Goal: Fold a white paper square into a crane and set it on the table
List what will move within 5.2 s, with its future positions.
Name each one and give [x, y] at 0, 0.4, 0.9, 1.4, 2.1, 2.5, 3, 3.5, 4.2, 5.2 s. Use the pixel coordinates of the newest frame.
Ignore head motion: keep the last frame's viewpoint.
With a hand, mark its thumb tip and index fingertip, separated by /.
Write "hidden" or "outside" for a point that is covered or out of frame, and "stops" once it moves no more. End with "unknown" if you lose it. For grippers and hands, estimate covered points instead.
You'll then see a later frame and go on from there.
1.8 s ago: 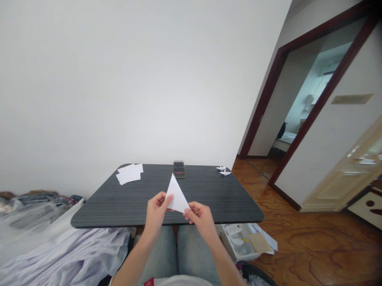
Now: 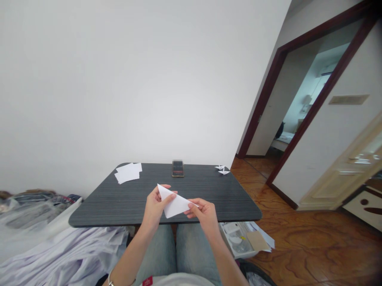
left hand: [175, 194]/[169, 187] [175, 193]/[168, 187] [175, 193]/[167, 184] [175, 192]/[164, 179] [175, 191]/[164, 178] [175, 191]/[163, 178] [175, 193]/[164, 178] [177, 195]/[163, 176] [177, 195]/[163, 176] [167, 186]/[168, 184]
right hand: [188, 203]/[185, 202] [189, 202]/[188, 206] [190, 202]/[188, 207] [190, 206]/[189, 204] [194, 202]/[190, 206] [195, 201]/[191, 204] [192, 202]/[191, 206] [192, 205]/[190, 210] [192, 203]/[191, 208] [185, 210]/[180, 209]

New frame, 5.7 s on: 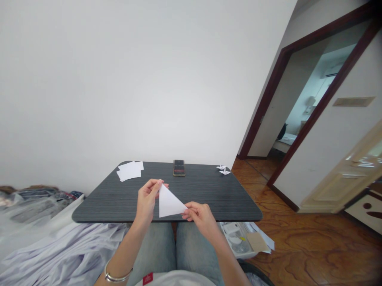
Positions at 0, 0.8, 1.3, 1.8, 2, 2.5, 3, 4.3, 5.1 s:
white folded paper triangle: [169, 203] [171, 204] [175, 194] [178, 203] [177, 214] [180, 196] [178, 203] stops
left hand: [162, 182]/[164, 183] [162, 184]/[162, 188] [173, 192]/[167, 183] [178, 200]/[175, 204] [180, 209]/[176, 211] [169, 194]/[169, 185] [181, 234]/[186, 215] [179, 228]/[183, 210] [179, 227]/[183, 211]
right hand: [185, 209]/[180, 211] [190, 208]/[184, 211] [188, 203]/[185, 203] [194, 196]/[192, 189] [194, 199]/[190, 197] [194, 197]/[194, 200] [190, 203]/[191, 208] [196, 211]/[189, 207] [186, 223]/[182, 210]

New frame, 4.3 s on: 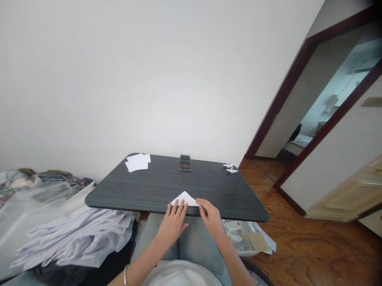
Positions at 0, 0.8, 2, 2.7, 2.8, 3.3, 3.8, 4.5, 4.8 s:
right hand: [202, 207]/[195, 202] [191, 217]/[188, 204] [190, 218]/[189, 204] [192, 217]/[192, 204] [193, 217]/[193, 204] [189, 219]/[188, 204] stops

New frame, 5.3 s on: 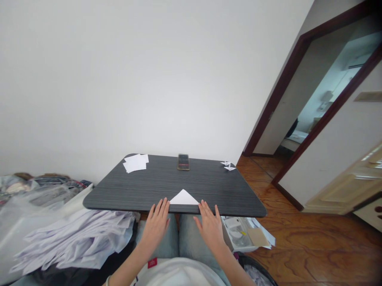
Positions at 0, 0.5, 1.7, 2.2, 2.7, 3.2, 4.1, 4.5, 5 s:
white folded paper triangle: [183, 199] [184, 198] [184, 198] [184, 199] [184, 199] [184, 199] [187, 196] [195, 194] [193, 193]
left hand: [166, 217]/[170, 202] [171, 218]/[177, 203] [175, 219]/[183, 205] [175, 218]/[183, 205] [169, 216]/[173, 205] [168, 216]/[169, 205] [176, 201]/[182, 197] [180, 204]/[189, 196] [186, 203]/[187, 201]
right hand: [197, 216]/[199, 204] [195, 216]/[196, 204] [189, 219]/[190, 205] [181, 220]/[184, 204] [192, 217]/[196, 204] [197, 217]/[201, 204] [201, 214]/[200, 205] [196, 199]/[192, 206] [195, 198]/[193, 207]

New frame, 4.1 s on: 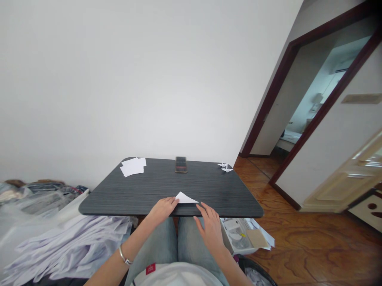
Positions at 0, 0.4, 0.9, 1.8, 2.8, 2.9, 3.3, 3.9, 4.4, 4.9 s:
left hand: [173, 205]/[179, 201] [176, 207]/[185, 199] [181, 205]/[183, 204] [182, 206]/[180, 210] [178, 203]/[176, 207] [178, 203]/[177, 207] [187, 207]/[185, 208] [166, 201]/[165, 204] [177, 204]/[177, 195] [176, 205]/[175, 197]
right hand: [197, 217]/[197, 208] [191, 202]/[188, 208] [190, 201]/[189, 210] [188, 204]/[187, 208] [197, 202]/[196, 207] [197, 202]/[196, 207] [193, 205]/[192, 212] [201, 201]/[199, 208] [194, 206]/[192, 211] [194, 205]/[194, 212]

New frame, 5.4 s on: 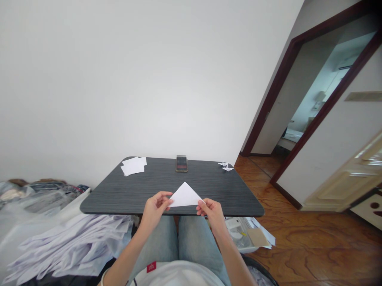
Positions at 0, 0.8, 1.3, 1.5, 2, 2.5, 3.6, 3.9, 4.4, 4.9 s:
white folded paper triangle: [185, 197] [177, 200] [183, 196] [186, 195] [192, 191] [185, 196] [180, 196] [179, 193] [186, 196] [185, 198]
left hand: [174, 201]/[173, 195] [188, 207]/[185, 211] [177, 203]/[174, 208] [172, 201]/[169, 208] [163, 196]/[164, 199] [180, 202]/[181, 205] [175, 202]/[174, 205] [174, 200]/[175, 203] [171, 197]/[176, 204] [172, 200]/[177, 206]
right hand: [198, 200]/[198, 208] [193, 203]/[195, 213] [198, 200]/[199, 210] [200, 200]/[200, 209] [206, 197]/[206, 207] [194, 205]/[193, 209] [201, 202]/[202, 207] [203, 199]/[200, 196] [201, 200]/[201, 205] [201, 200]/[201, 205]

